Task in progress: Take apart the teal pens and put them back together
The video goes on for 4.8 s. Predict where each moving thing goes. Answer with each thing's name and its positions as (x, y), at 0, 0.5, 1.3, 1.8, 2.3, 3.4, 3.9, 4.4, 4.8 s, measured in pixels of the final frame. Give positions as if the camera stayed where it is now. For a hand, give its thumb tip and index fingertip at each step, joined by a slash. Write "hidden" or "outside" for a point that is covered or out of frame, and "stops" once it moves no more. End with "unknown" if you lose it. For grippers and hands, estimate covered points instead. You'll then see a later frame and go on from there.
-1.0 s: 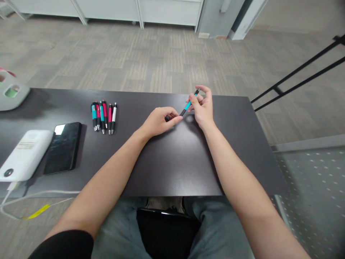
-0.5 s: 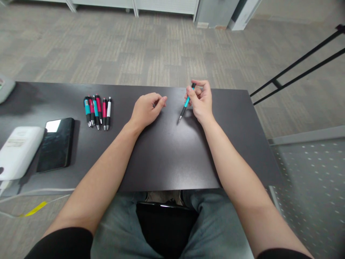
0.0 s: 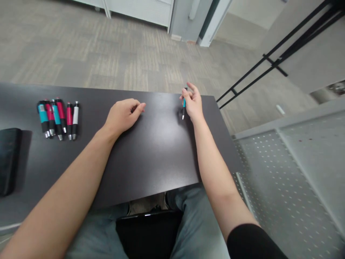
teal pen with black grip: (184, 104) (209, 110) stops
teal pen (main barrel): (44, 119) (44, 119) (44, 119) (44, 117) (44, 115) (152, 112) (172, 108) (152, 109) (152, 107)
black pen grip section: (183, 112) (210, 117) hidden hidden hidden hidden hidden hidden hidden
left hand: (144, 105)/(141, 113) (145, 106)/(142, 113) (147, 106)/(145, 110) (44, 85)/(48, 84) (65, 100)/(46, 108) (160, 104)/(145, 99) (159, 112)/(156, 108) (147, 92)/(143, 96) (148, 92)/(149, 95)
right hand: (181, 84)/(184, 85) (204, 101)/(206, 101) (164, 111)/(169, 110) (146, 129)/(146, 129) (145, 129)/(146, 128) (141, 119)/(153, 121) (158, 102)/(166, 107) (150, 111)/(157, 112) (150, 107)/(153, 115)

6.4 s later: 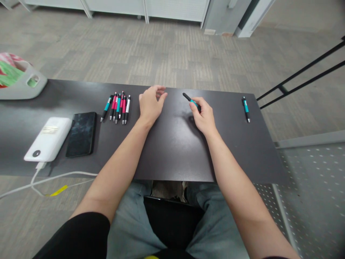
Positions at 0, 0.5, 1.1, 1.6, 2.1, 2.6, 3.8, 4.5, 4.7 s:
teal pen (main barrel): (194, 103) (190, 105) (187, 105) (188, 105) (188, 105) (185, 101) (181, 102) (190, 100) (190, 100)
black pen grip section: hidden hidden hidden hidden hidden hidden hidden (166, 87) (171, 97)
left hand: (167, 95)/(167, 92) (174, 101)/(171, 90) (190, 92)/(188, 95) (187, 92)/(186, 95) (186, 88)/(180, 93) (185, 87)/(178, 93) (181, 88)/(171, 96) (168, 85)/(161, 88) (170, 99)/(169, 97)
right hand: (186, 102)/(188, 106) (186, 103)/(184, 109) (186, 100)/(186, 113) (185, 102)/(184, 112) (178, 103)/(182, 107) (176, 100)/(180, 103) (173, 98)/(177, 106) (182, 91)/(182, 98) (182, 91)/(182, 98)

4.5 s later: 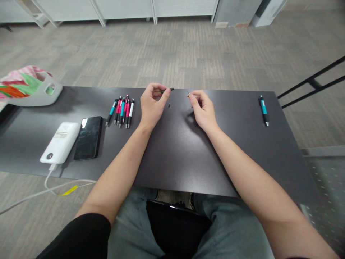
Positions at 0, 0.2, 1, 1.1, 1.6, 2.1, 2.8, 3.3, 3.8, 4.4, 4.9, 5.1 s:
black pen grip section: (168, 89) (174, 100) (177, 108) (177, 107) (175, 107) (173, 107) (170, 108) stops
white ink refill: (188, 94) (188, 95) (187, 96) (187, 95) (187, 96) (187, 96) (186, 97) (183, 99) (190, 93) (188, 94) stops
small metal pen spring: hidden hidden hidden hidden hidden hidden hidden (178, 93) (179, 104) (180, 109) (180, 106) (179, 106)
left hand: (172, 87)/(165, 91) (174, 101)/(173, 99) (178, 110)/(181, 109) (177, 109)/(181, 107) (172, 113)/(182, 107) (177, 112)/(178, 104) (178, 108)/(179, 98) (180, 91)/(175, 95) (176, 105)/(179, 105) (178, 109)/(180, 110) (177, 109)/(181, 107) (177, 109)/(181, 107)
right hand: (185, 93)/(187, 99) (186, 93)/(187, 100) (185, 94)/(185, 100) (185, 94)/(186, 101) (184, 91)/(186, 101) (183, 92)/(187, 101) (182, 94)/(186, 103) (179, 96)/(185, 106) (188, 92)/(188, 100) (185, 93)/(186, 101) (182, 93)/(186, 102) (181, 94)/(185, 102)

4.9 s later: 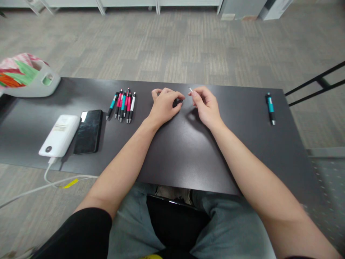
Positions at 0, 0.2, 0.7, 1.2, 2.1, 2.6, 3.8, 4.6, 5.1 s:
teal pen (main barrel): (197, 99) (197, 99) (197, 99) (197, 99) (199, 97) (205, 92) (202, 92) (198, 101) (200, 96)
white ink refill: (191, 90) (190, 90) (190, 90) (190, 90) (183, 88) (186, 99) (182, 104) stops
left hand: (179, 104)/(184, 102) (180, 104)/(185, 102) (174, 106)/(179, 92) (176, 108)/(180, 97) (181, 84)/(178, 86) (183, 102)/(185, 104) (182, 104)/(187, 96) (169, 87)/(169, 76) (170, 87)/(169, 78)
right hand: (187, 87)/(190, 97) (186, 88)/(189, 97) (187, 87)/(189, 98) (186, 88)/(190, 98) (188, 89)/(190, 94) (196, 83)/(196, 88) (196, 86)/(189, 88) (193, 104)/(190, 99) (191, 98)/(193, 92)

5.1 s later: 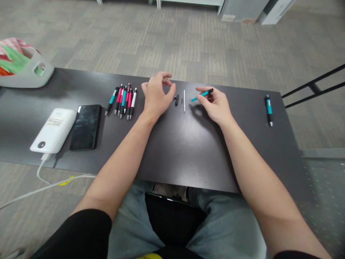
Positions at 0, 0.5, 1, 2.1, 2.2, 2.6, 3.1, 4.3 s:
teal pen (main barrel): (202, 95) (200, 98) (200, 98) (193, 95) (192, 96) (192, 99) (191, 99) (195, 100)
small white plastic pen insert: hidden hidden (142, 110) hidden hidden hidden (187, 101) (187, 101)
left hand: (172, 85)/(172, 75) (165, 68)/(165, 76) (138, 105)/(133, 102) (184, 101)/(182, 99) (183, 101)/(181, 100) (181, 102)/(182, 104) (174, 103)/(174, 102) (178, 113)/(174, 101)
right hand: (193, 97)/(195, 91) (192, 96)/(196, 89) (193, 98)/(195, 90) (190, 94)/(193, 77) (189, 96)/(193, 78) (190, 97)/(189, 87) (189, 99)/(189, 90) (193, 112)/(189, 107)

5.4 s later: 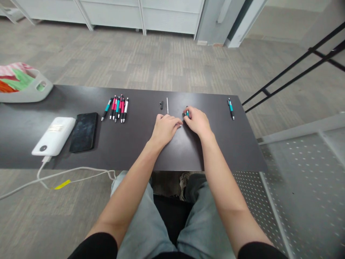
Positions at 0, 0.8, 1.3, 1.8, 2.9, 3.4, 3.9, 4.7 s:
teal pen (main barrel): (187, 113) (177, 116) (178, 116) (179, 111) (184, 107) (189, 104) (186, 109) (173, 116)
white ink refill: (168, 106) (168, 106) (168, 106) (168, 106) (177, 116) (168, 107) stops
small white plastic pen insert: (180, 125) (168, 112) (170, 114) hidden hidden hidden hidden hidden
left hand: (180, 123)/(184, 126) (166, 113)/(166, 111) (169, 117)/(168, 113) (166, 118)/(169, 111) (172, 123)/(172, 122) (164, 107)/(161, 108) (161, 105)/(159, 105) (174, 108)/(166, 105)
right hand: (185, 116)/(181, 114) (172, 118)/(174, 117) (172, 118)/(173, 118) (173, 112)/(177, 112) (178, 106)/(183, 109) (184, 105)/(185, 105) (179, 110)/(180, 110) (168, 116)/(169, 116)

